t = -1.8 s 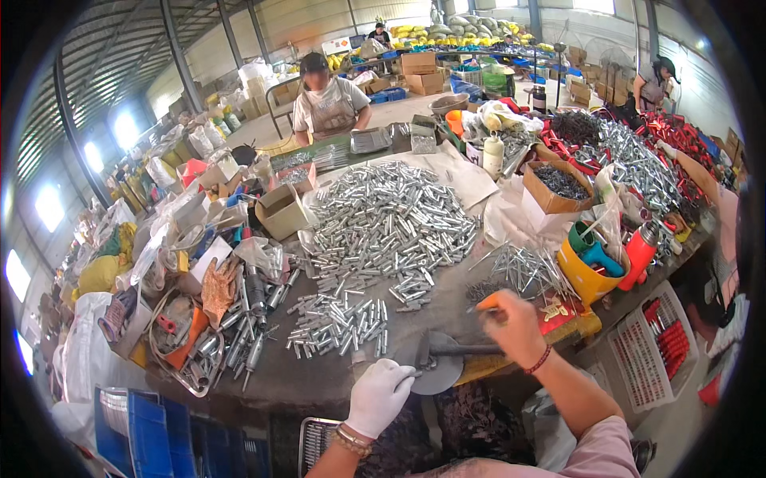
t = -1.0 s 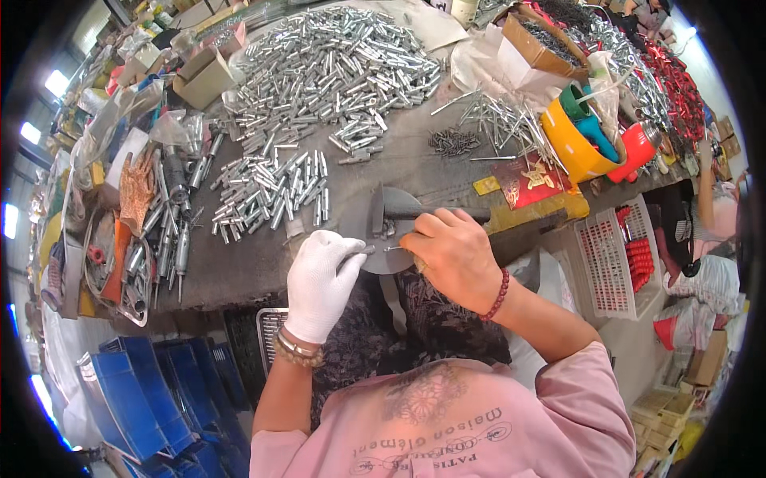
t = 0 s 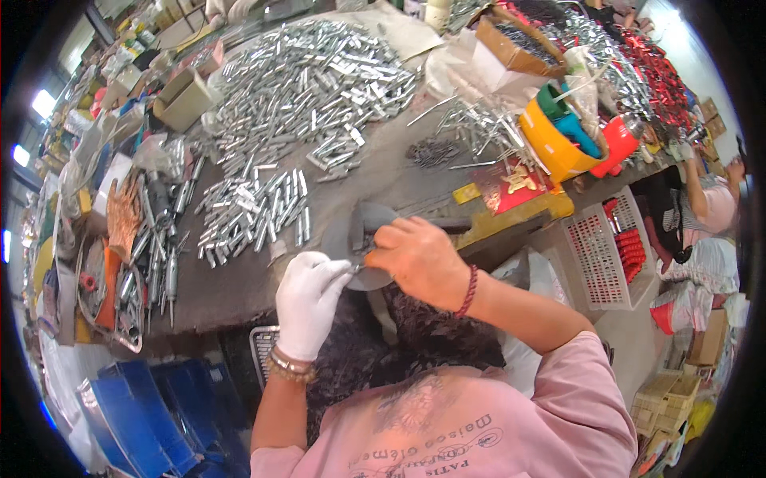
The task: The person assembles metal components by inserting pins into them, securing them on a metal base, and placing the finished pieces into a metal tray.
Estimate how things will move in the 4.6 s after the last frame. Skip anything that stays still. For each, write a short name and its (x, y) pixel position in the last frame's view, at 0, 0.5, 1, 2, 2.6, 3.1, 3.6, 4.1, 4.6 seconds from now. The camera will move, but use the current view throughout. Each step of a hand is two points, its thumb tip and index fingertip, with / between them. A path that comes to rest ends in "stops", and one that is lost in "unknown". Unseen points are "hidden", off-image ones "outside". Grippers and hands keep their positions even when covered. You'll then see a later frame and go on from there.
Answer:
dark metal hammer: (389, 221) (389, 221) (389, 221) (389, 221) (385, 226) (374, 262) (387, 234) stops
silver metal cylinder: (349, 269) (350, 266) (355, 277) (355, 270) (354, 268) (352, 270) (354, 272) (357, 276) (292, 318)
thin metal rod: (364, 265) (378, 256) (382, 266) (376, 261) (386, 256) (392, 255) (381, 274) (378, 305) (328, 349)
left hand: (346, 277)/(344, 267) (347, 274)/(345, 263) (356, 285)/(352, 274) (353, 276)/(348, 265) (351, 276)/(346, 263) (347, 277)/(345, 264) (349, 280)/(346, 265) (346, 296)/(327, 266) (300, 330)/(280, 311)
right hand: (389, 266)/(373, 264) (439, 174)/(433, 167) (426, 188)/(422, 172) (376, 264)/(348, 235) (422, 234)/(394, 210) (427, 273)/(387, 256) (410, 286)/(406, 275) (401, 329)/(383, 317) (396, 306)/(378, 289)

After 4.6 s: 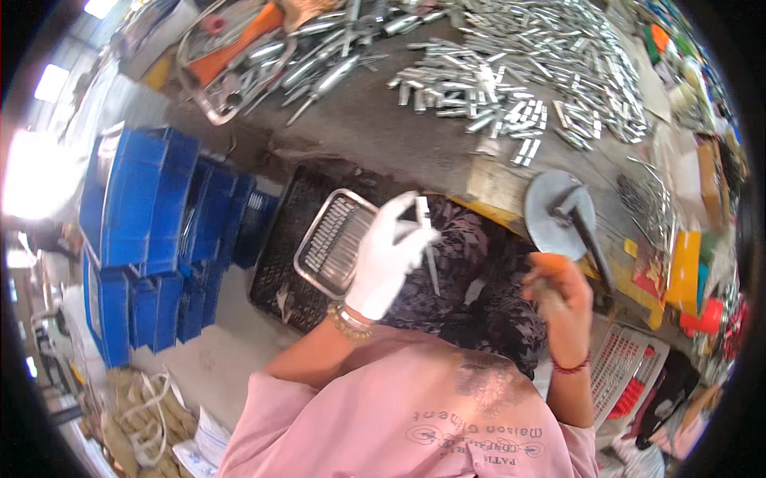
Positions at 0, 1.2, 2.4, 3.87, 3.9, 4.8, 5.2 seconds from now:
silver metal cylinder: (522, 152) (522, 152) (527, 217) (526, 221) stops
thin metal rod: hidden hidden (575, 237) (544, 229) stops
left hand: (426, 233)/(412, 199) (341, 158)/(339, 147) (518, 220)/(527, 210) (511, 224)/(526, 212) (509, 223)/(524, 211) (509, 223)/(528, 212) (514, 230)/(527, 218)
right hand: (533, 283)/(532, 257) (549, 264)/(542, 242) (574, 248)/(580, 235) (561, 249)/(562, 241) (562, 248)/(562, 239) (634, 225)/(635, 215) (632, 223)/(632, 216)

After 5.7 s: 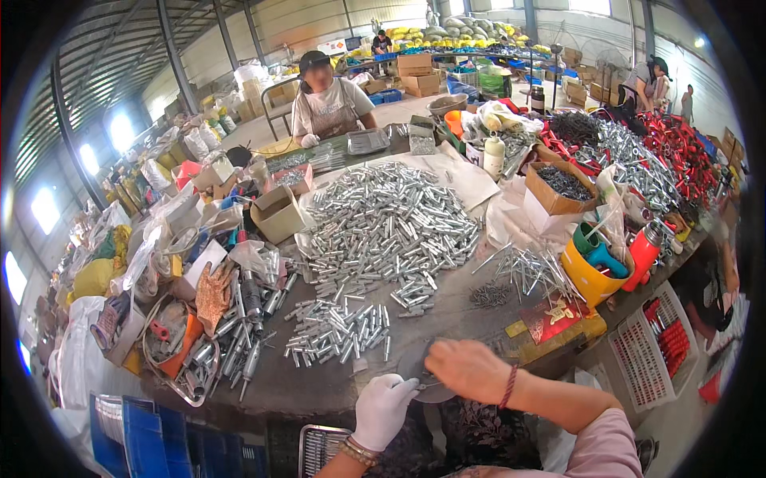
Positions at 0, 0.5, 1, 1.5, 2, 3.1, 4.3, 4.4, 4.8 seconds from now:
right hand: (440, 374)/(439, 369) (459, 344)/(450, 335) (508, 319)/(506, 310) (487, 314)/(493, 307) (463, 336)/(468, 323) (422, 387)/(400, 368) (437, 383)/(409, 363) stops

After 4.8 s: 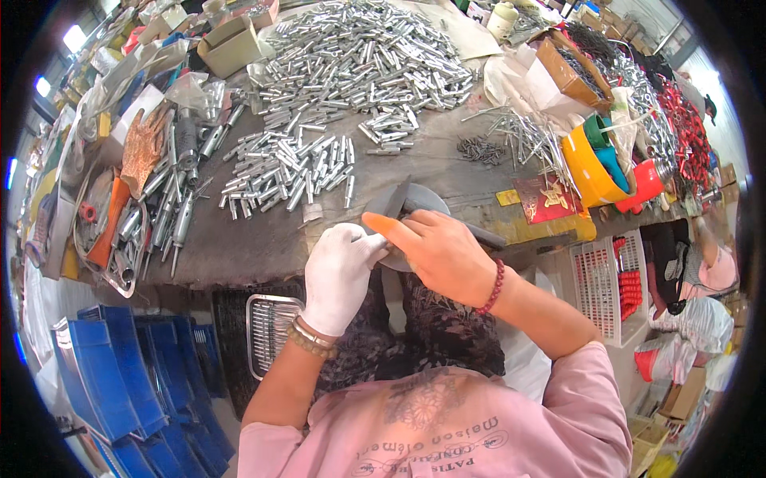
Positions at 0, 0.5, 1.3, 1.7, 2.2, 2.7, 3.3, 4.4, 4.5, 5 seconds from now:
dark metal hammer: (413, 208) (434, 216) (429, 220) (439, 217) stops
silver metal cylinder: (388, 248) (387, 247) (388, 246) (387, 257) (383, 261) (268, 329) hidden hidden hidden hidden
thin metal rod: hidden (422, 243) (420, 240) (409, 268) (398, 293) hidden hidden hidden hidden hidden
silver metal cylinder: (349, 192) (349, 192) (349, 192) (349, 192) (349, 192) (349, 192) (349, 192) (375, 221) (387, 239) (394, 240)
left hand: (380, 251)/(380, 239) (374, 255)/(380, 237) (376, 255)/(382, 238) (377, 262)/(381, 242) (376, 278)/(350, 243) (280, 335)/(262, 326) (272, 356)/(261, 357) (361, 232)/(360, 211) (371, 249)/(375, 233) (382, 252)/(382, 240)
right hand: (409, 251)/(374, 217) (465, 234)/(449, 197) (458, 248)/(434, 205) (431, 285)/(434, 269) (413, 320)/(403, 306) (434, 263)/(421, 244) (430, 265)/(417, 245) (531, 169)/(528, 167) (527, 163)/(524, 164) (441, 253)/(424, 241)

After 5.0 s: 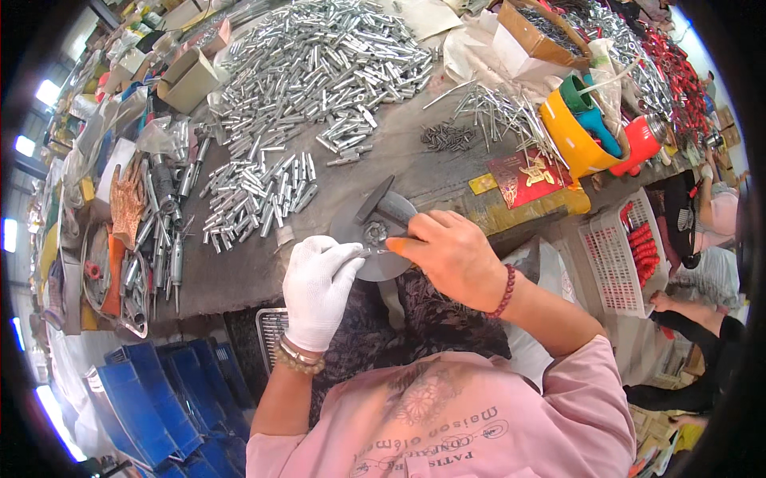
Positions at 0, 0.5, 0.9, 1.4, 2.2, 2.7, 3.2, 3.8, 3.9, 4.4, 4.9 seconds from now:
right hand: (415, 256)/(395, 247) (404, 255)/(389, 248) (402, 254)/(394, 253) (447, 196)/(440, 186) (464, 157)/(462, 148) (459, 157)/(464, 144) (370, 266)/(368, 248) (398, 240)/(382, 234) (397, 239)/(381, 236) (387, 239)/(374, 239) (391, 243)/(375, 244)

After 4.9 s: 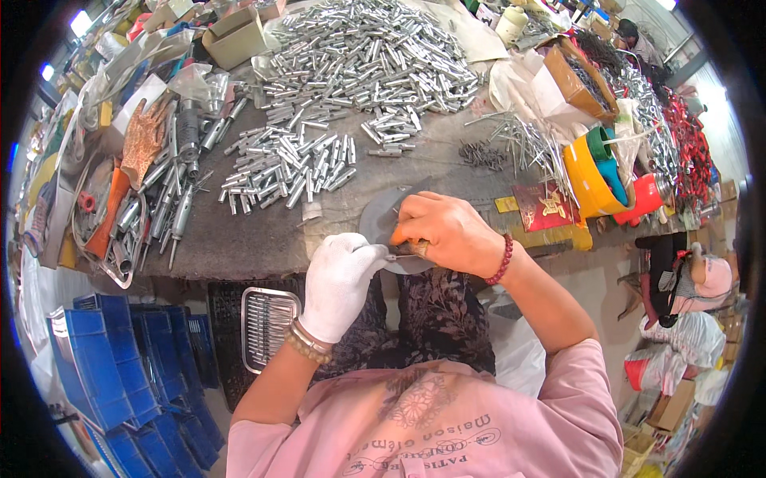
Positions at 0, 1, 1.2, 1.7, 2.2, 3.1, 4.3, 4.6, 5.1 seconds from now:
dark metal hammer: (409, 197) (409, 197) (409, 197) (409, 197) (409, 197) (436, 216) (434, 227) stops
silver metal cylinder: (388, 257) (388, 257) (388, 257) (390, 254) (390, 254) (388, 254) (382, 258) (386, 256) (305, 283)
thin metal rod: (408, 256) (401, 257) (404, 257) hidden hidden (421, 258) (405, 278) (398, 290) (333, 323)
left hand: (379, 268)/(381, 254) (378, 264)/(377, 253) (378, 264)/(379, 252) (383, 260)/(382, 252) (384, 259)/(382, 253) (381, 263)/(382, 247) (376, 259)/(382, 236) (369, 275)/(353, 240) (315, 300)/(291, 274)
right hand: (416, 241)/(402, 238) (401, 233)/(390, 225) (403, 234)/(396, 226) (403, 249)/(379, 214) (409, 250)/(379, 221) (457, 238)/(444, 196) (425, 295)/(428, 279) (409, 319)/(409, 299) (412, 289)/(397, 263)

